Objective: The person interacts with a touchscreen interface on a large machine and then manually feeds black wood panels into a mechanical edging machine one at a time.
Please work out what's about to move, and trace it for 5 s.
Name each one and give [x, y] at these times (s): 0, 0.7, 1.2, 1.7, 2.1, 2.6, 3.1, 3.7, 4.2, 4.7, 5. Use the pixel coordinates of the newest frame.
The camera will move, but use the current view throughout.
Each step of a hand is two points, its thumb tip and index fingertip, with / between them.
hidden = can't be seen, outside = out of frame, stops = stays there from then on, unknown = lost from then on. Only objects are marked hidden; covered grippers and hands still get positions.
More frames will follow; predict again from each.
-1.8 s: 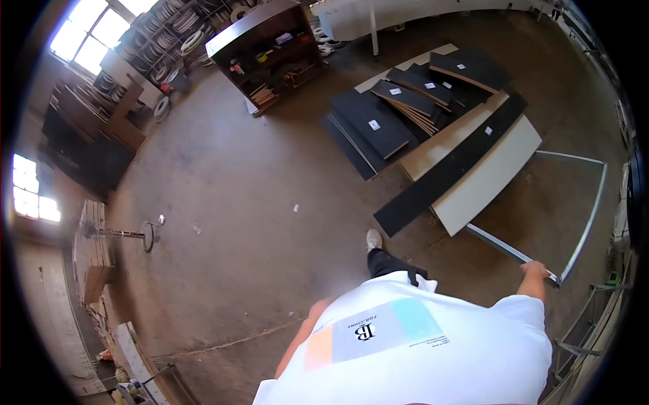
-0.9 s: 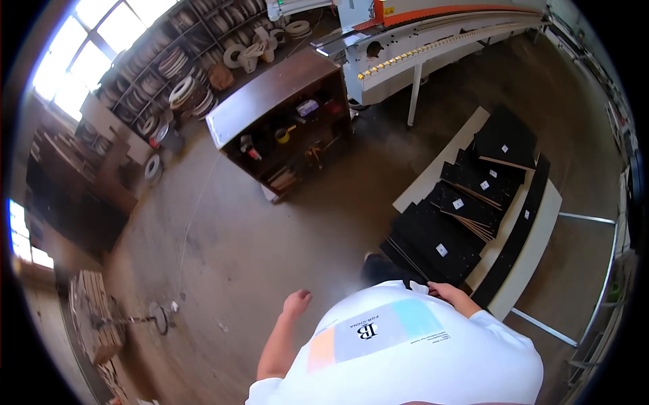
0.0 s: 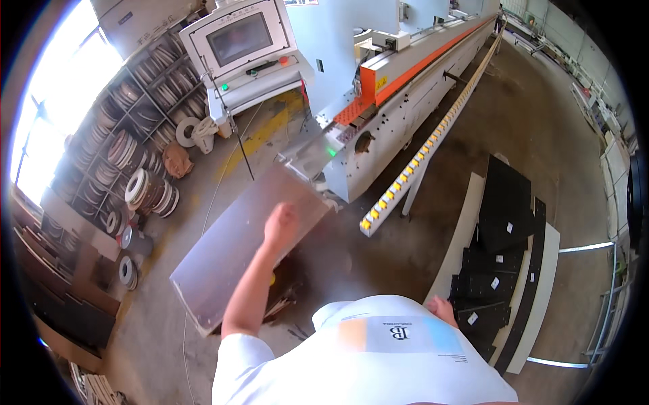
small black labeled panel: [487, 285] [487, 285] [487, 285] [487, 285] [487, 285] [487, 285] [478, 320] [481, 320] [484, 321] [488, 313] [487, 275]
left hand: [293, 217]/[292, 207] [252, 61]/[248, 55] [253, 54]/[248, 49] [320, 126]/[321, 123] [374, 209]/[377, 206] [363, 204]/[356, 199] [353, 197]/[349, 192] [352, 197]/[348, 193] [353, 199]/[350, 195] [364, 202]/[360, 197] [448, 251]/[458, 235]
right hand: [436, 296]/[431, 298] [431, 270]/[429, 277] [430, 264]/[428, 273] [419, 271]/[419, 278] [419, 288]/[415, 291] [435, 330]/[433, 335] [475, 319]/[466, 338] [478, 319]/[475, 339] [474, 317]/[480, 336] [484, 323]/[479, 325] [488, 285]/[485, 285]

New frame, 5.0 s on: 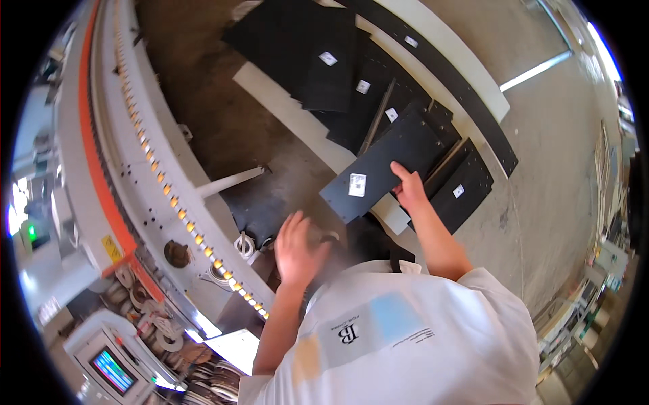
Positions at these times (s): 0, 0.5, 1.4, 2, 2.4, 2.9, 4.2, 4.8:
small black labeled panel: [380, 167] [229, 281] [166, 273] hidden hidden hidden hidden hidden
small black labeled panel: hidden [286, 189] [301, 222] [281, 242] [197, 285] [185, 294] [185, 293] [177, 289]
left hand: [320, 244]/[305, 222] [266, 292]/[241, 280] [183, 275]/[172, 275] [279, 293]/[247, 275] [214, 327]/[228, 288] [199, 322]/[208, 298] [215, 303]/[199, 303] [199, 300]/[188, 299]
right hand: [394, 163]/[392, 158] [278, 217]/[279, 204] [304, 213]/[302, 209] [287, 247]/[283, 234] [243, 311]/[225, 294] [248, 331]/[238, 332] [290, 270]/[286, 266] [325, 247]/[325, 238]

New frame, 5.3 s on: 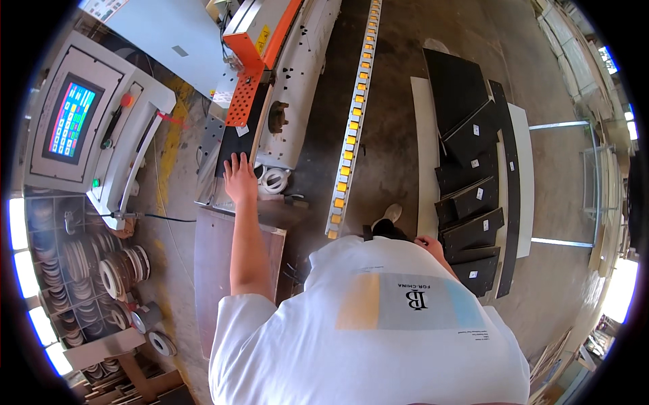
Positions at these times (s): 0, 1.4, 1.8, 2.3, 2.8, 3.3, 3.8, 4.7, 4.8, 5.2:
small black labeled panel: [472, 198] [479, 192] [486, 189] [462, 149] [414, 156] [352, 165] [241, 143] [247, 113] [253, 102] hidden
small black labeled panel: hidden hidden hidden hidden hidden [401, 163] [413, 173] [419, 182] [424, 187] [435, 180]
left hand: [250, 163]/[244, 152] [330, 156]/[311, 143] [336, 157]/[320, 138] [448, 186]/[440, 175] [385, 177]/[375, 148] [342, 209]/[338, 183] [258, 173]/[244, 160] [258, 135]/[253, 125] [259, 128]/[253, 117] [392, 206]/[396, 171]
right hand: [416, 241]/[417, 239] [454, 197]/[467, 213] [462, 204]/[468, 213] [434, 203]/[451, 185] [417, 161]/[403, 157] [400, 162]/[389, 160] [418, 168]/[410, 165] [425, 177]/[416, 175] [429, 183]/[420, 179] [435, 183]/[426, 176]

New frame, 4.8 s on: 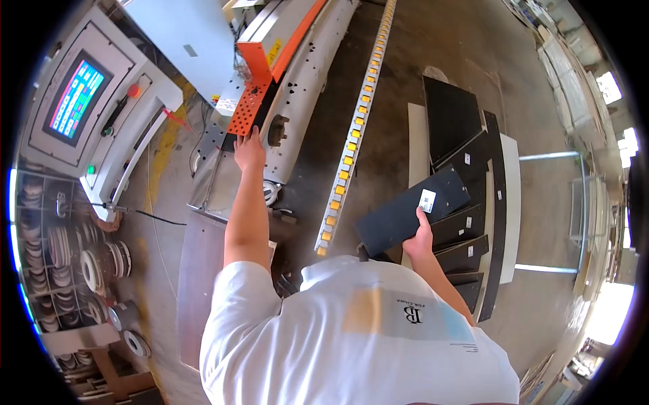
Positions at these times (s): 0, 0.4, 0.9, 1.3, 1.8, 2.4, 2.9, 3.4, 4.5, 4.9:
small black labeled panel: [414, 211] [424, 205] [385, 199] [284, 173] [240, 146] [240, 146] [243, 139] [243, 136] hidden hidden
left hand: [258, 139]/[253, 128] [381, 227]/[388, 194] [352, 236]/[362, 217] [279, 215]/[270, 197] [248, 178]/[234, 165] [244, 181]/[238, 170] [246, 172]/[242, 161] [247, 167]/[241, 155] [314, 156]/[306, 142] [331, 172]/[319, 150]
right hand: [419, 207]/[410, 203] [425, 208]/[416, 201] [430, 179]/[428, 175] [432, 207]/[424, 209] [400, 252]/[400, 253] [393, 259]/[401, 256] [392, 261]/[399, 260] [391, 261]/[392, 263] [399, 270]/[398, 274] [431, 240]/[431, 249]

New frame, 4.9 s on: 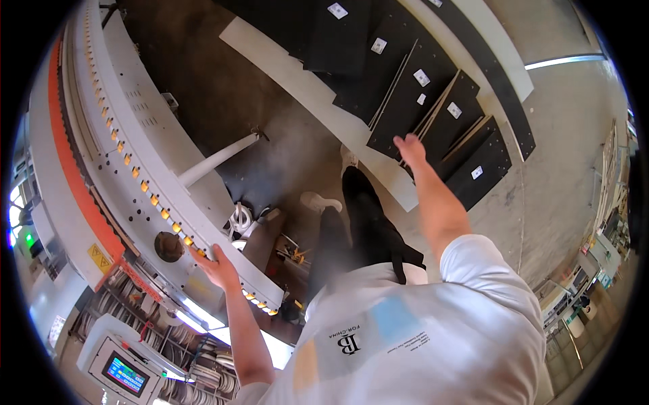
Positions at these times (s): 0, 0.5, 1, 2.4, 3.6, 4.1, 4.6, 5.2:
long black panel with two labels: [411, 100] [409, 98] [391, 128] [188, 310] [140, 264] hidden hidden hidden
small black labeled panel: hidden hidden [413, 99] [413, 99] [413, 99] [413, 99] [395, 111] [381, 124]
left hand: [215, 246]/[190, 246] [212, 250]/[187, 252] [242, 238]/[209, 233] [238, 305]/[216, 308] [176, 273]/[167, 271] [211, 238]/[196, 240] [207, 251]/[193, 255] [210, 242]/[194, 247]
right hand: [395, 137]/[406, 141] [399, 120]/[413, 124] [378, 156]/[377, 150] [314, 213]/[316, 211] [364, 221]/[367, 214] [392, 154]/[395, 155] [381, 128]/[404, 133] [382, 130]/[382, 135]

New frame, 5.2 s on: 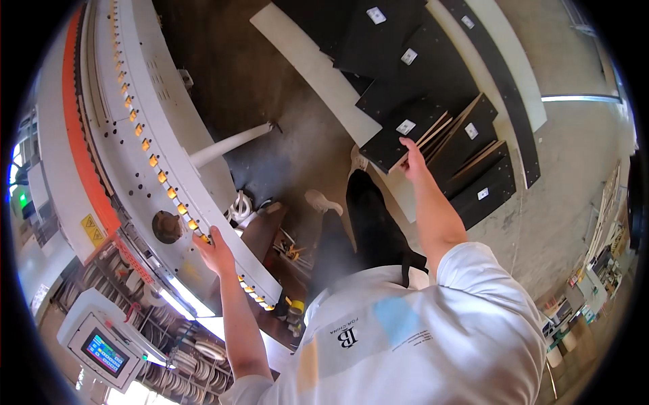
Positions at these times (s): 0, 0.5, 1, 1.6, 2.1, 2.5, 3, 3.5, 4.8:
small black labeled panel: [403, 134] [343, 220] [206, 305] [169, 294] [159, 275] [156, 267] [143, 253] hidden hidden
small black labeled panel: hidden [418, 152] [286, 221] [292, 225] [300, 214] [292, 235] [336, 291] [263, 257] [174, 269]
left hand: [213, 228]/[195, 230] [324, 259]/[298, 234] [257, 294]/[231, 291] [201, 283]/[188, 283] [187, 267]/[176, 264] [183, 261]/[172, 259] [171, 238]/[157, 236] [277, 302]/[238, 294] [197, 277]/[184, 277]
right hand: [400, 140]/[398, 144] [340, 215]/[337, 195] [286, 250]/[283, 230] [290, 247]/[289, 228] [299, 246]/[300, 227] [343, 259]/[325, 245] [421, 313]/[383, 324] [310, 291]/[302, 277] [329, 229]/[330, 215]

